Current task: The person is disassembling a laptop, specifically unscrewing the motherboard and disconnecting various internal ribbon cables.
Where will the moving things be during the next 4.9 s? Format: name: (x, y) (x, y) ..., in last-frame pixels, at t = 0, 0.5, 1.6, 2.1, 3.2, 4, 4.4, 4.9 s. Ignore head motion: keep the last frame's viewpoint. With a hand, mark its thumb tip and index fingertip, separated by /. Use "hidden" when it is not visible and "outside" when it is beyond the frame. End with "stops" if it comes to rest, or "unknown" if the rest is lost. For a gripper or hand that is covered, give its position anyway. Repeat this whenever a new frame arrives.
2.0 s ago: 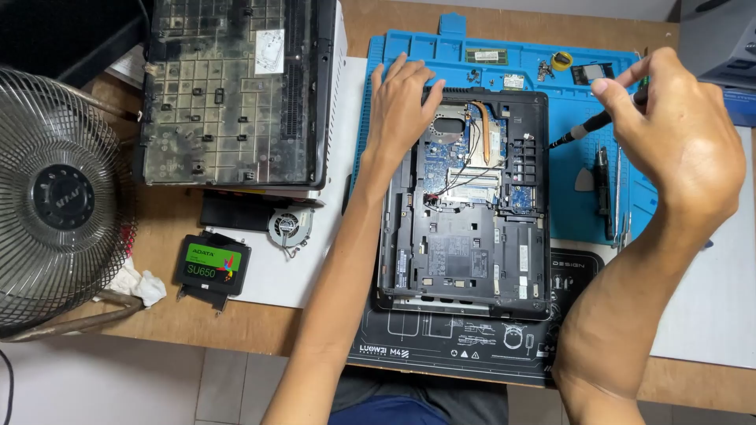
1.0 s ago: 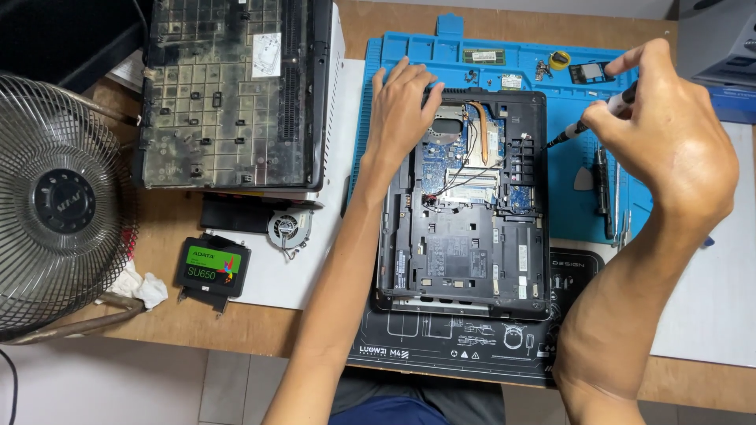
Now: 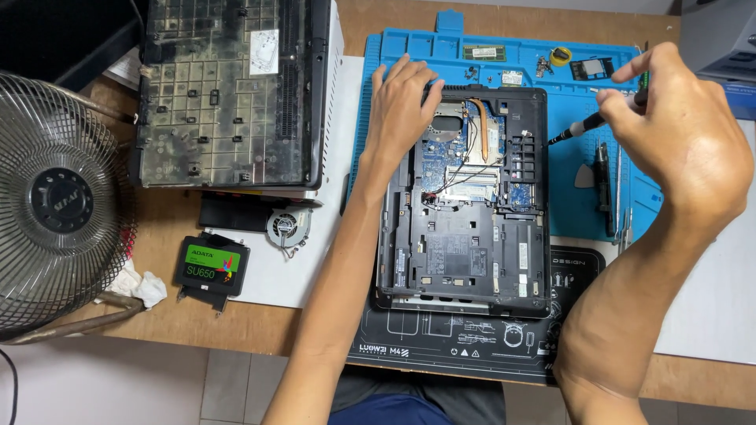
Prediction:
black and white precision screwdriver: (595, 120) (590, 121) (584, 123) (591, 122) (593, 105) (532, 69) (532, 69) (541, 62)
left hand: (441, 84)/(437, 80) (449, 86)/(446, 80) (460, 91)/(460, 87) (460, 93)/(460, 88) (461, 94)/(460, 86) (463, 94)/(468, 76) (467, 91)/(472, 81) (427, 71)/(435, 60)
right hand: (615, 94)/(628, 83) (585, 96)/(620, 80) (607, 116)/(620, 77) (607, 102)/(615, 87) (612, 91)/(624, 72) (517, 68)/(531, 65) (517, 68)/(532, 63) (553, 55)/(562, 51)

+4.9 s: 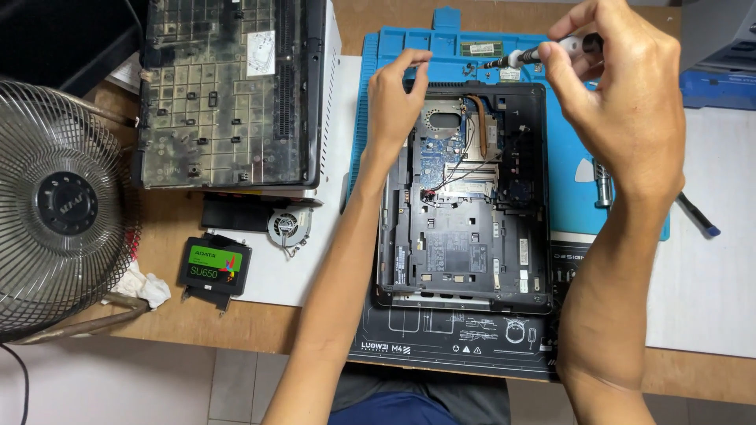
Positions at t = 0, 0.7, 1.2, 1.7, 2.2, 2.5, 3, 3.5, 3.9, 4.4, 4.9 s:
black and white precision screwdriver: (537, 54) (569, 48) (562, 50) (560, 53) (560, 53) (561, 54) (560, 55) (561, 55) stops
left hand: (425, 67)/(433, 56) (428, 72)/(426, 67) (434, 71)/(429, 89) (436, 73)/(431, 86) (441, 73)/(434, 83) (441, 74)/(432, 85) (445, 79)/(436, 86) (439, 75)/(428, 80) stops
right hand: (549, 46)/(558, 42) (582, 36)/(592, 31) (573, 40)/(584, 34) (570, 41)/(583, 37) (573, 42)/(584, 36) (573, 42)/(584, 36) (571, 44)/(583, 37) (573, 43)/(586, 36) (576, 44)/(586, 35) stops

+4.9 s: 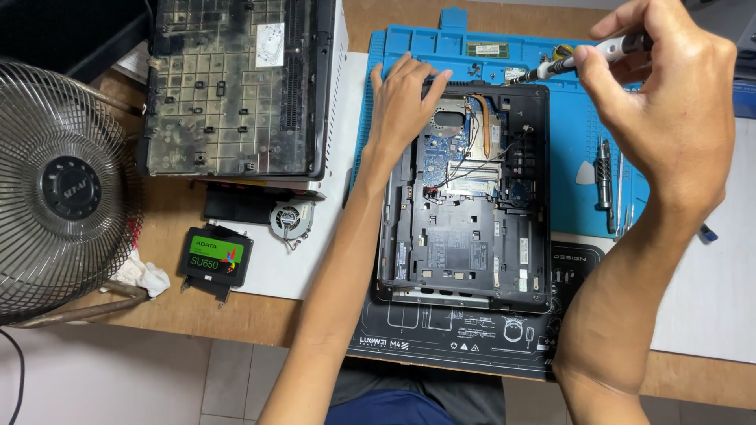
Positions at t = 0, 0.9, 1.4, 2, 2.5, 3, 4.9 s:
black and white precision screwdriver: (571, 63) (571, 66) (571, 67) (569, 68) (589, 66) (624, 179) (432, 295)
right hand: (583, 48)/(600, 39) (581, 50)/(602, 34) (582, 52)/(601, 33) (580, 54)/(599, 35) (620, 33)/(638, 38) (635, 175)/(693, 168) (435, 299)/(465, 306)

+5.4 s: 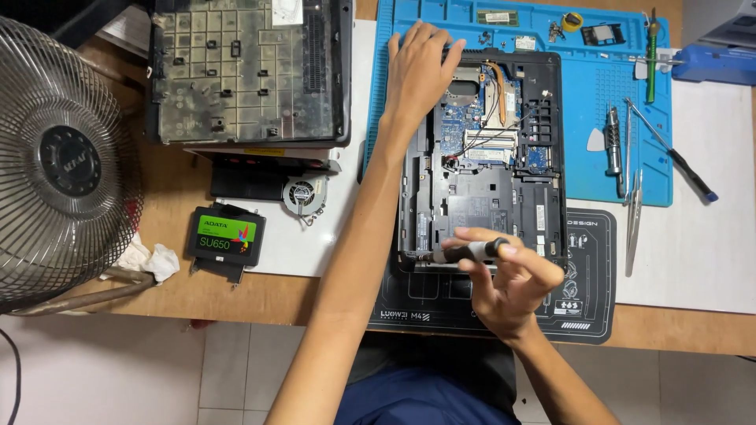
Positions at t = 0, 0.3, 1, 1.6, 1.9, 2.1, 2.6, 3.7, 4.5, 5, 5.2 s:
black and white precision screwdriver: (469, 251) (432, 277) (441, 274) hidden hidden hidden hidden hidden hidden hidden hidden
right hand: (473, 256)/(503, 257) (429, 281)/(452, 290) (426, 288)/(460, 284) (423, 277)/(423, 265) (395, 284)/(414, 276) (433, 290)/(428, 271) (435, 280)/(429, 268) (422, 271)/(428, 257) (415, 277)/(436, 265) (431, 275)/(427, 256) (418, 280)/(433, 264)

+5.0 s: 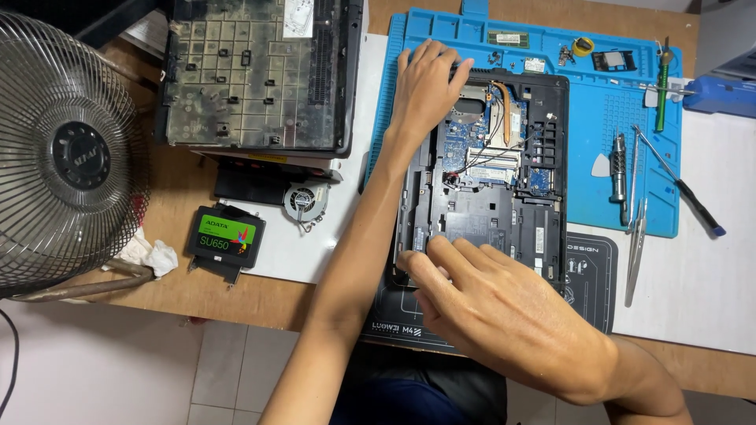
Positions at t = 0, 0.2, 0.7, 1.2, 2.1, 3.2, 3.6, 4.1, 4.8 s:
black and white precision screwdriver: hidden hidden hidden hidden hidden (445, 273) (617, 107) (582, 41) (588, 37)
left hand: (469, 63)/(458, 64) (470, 62)/(457, 64) (469, 63)/(458, 64) (469, 63)/(457, 64) (470, 63)/(457, 63) (469, 62)/(459, 65) (468, 62)/(464, 62) (483, 59)/(484, 41) (459, 52)/(472, 45)
right hand: (421, 291)/(418, 271) (408, 294)/(424, 279) (420, 289)/(415, 269) (406, 299)/(423, 285) (413, 310)/(415, 279) (456, 285)/(445, 256) (603, 95)/(643, 84) (599, 27)/(624, 31) (604, 22)/(625, 25)

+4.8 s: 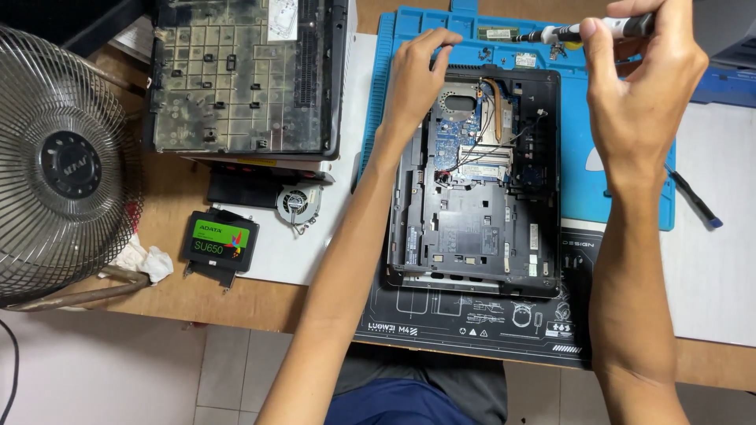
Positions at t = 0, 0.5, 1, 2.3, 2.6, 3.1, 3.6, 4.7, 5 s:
black and white precision screwdriver: (576, 31) (591, 31) (601, 29) (669, 50) (674, 42) (575, 161) (565, 165) (567, 159) (570, 161)
left hand: (450, 48)/(463, 42) (444, 48)/(455, 47) (421, 57)/(435, 28) (438, 67)/(439, 45) (439, 106)/(426, 73) (438, 156)/(420, 162) (437, 162)/(418, 143) (403, 146)/(398, 130) (408, 147)/(400, 123)
right hand: (592, 15)/(613, 17) (606, 11)/(631, 17) (616, 5)/(646, 27) (750, 13)/(729, 33) (664, 56)/(662, 46) (547, 161)/(571, 179) (539, 166)/(559, 164) (549, 168)/(561, 164) (555, 165)/(565, 161)

